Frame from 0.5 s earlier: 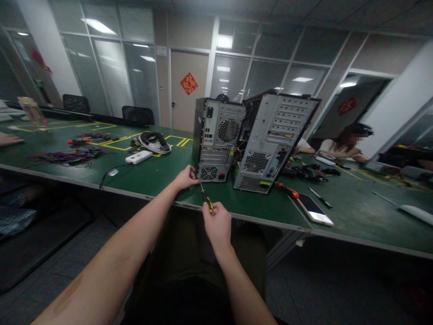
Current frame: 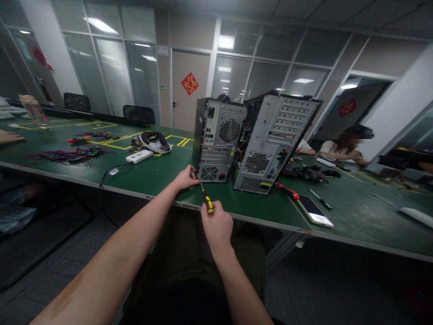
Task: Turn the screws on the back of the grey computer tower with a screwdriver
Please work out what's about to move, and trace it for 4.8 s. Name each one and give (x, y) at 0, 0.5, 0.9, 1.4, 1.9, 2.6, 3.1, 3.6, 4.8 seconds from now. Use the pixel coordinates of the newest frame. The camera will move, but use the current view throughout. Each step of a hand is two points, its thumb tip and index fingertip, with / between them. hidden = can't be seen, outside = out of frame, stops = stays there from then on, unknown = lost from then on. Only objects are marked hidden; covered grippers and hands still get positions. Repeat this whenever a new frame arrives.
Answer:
right hand: (206, 205)/(209, 209) (204, 208)/(208, 209) (203, 207)/(207, 209) (204, 205)/(207, 209) (206, 206)/(211, 209) (205, 206)/(210, 211) (203, 205)/(207, 207) (205, 204)/(209, 207) (211, 207)/(210, 199)

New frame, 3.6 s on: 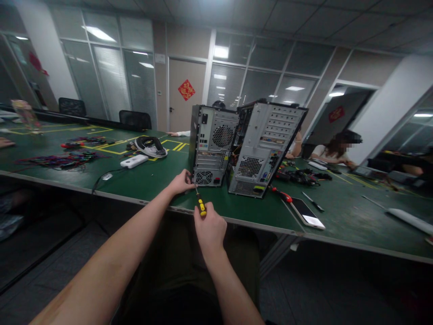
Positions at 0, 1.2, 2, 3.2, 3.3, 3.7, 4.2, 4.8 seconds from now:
right hand: (199, 208)/(203, 211) (205, 212)/(203, 203) (202, 211)/(202, 210) (206, 215)/(200, 205) (205, 214)/(201, 205) (201, 213)/(199, 210) (205, 214)/(199, 207) (205, 213)/(200, 206)

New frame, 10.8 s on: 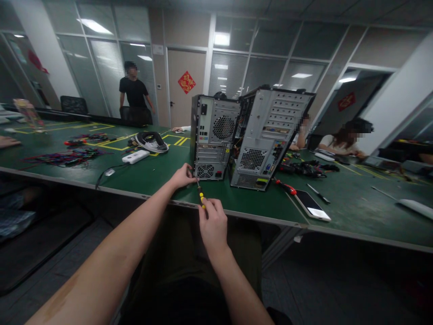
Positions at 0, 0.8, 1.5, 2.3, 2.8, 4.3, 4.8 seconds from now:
black and yellow screwdriver: (202, 197) (205, 193) (204, 191) (204, 185) stops
right hand: (202, 206)/(200, 199) (206, 204)/(205, 198) (204, 203)/(202, 200) (203, 197)/(204, 193) (198, 198)/(201, 193) (208, 194)/(206, 185) (207, 196)/(204, 190)

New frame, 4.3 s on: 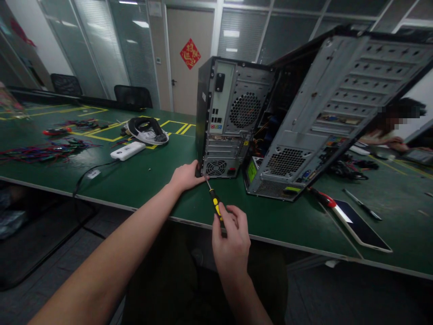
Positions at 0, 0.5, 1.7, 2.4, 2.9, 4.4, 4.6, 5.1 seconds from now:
right hand: (220, 216)/(217, 203) (219, 219)/(215, 211) (219, 219)/(214, 210) (219, 217)/(215, 209) (221, 217)/(214, 210) (215, 223)/(211, 211) stops

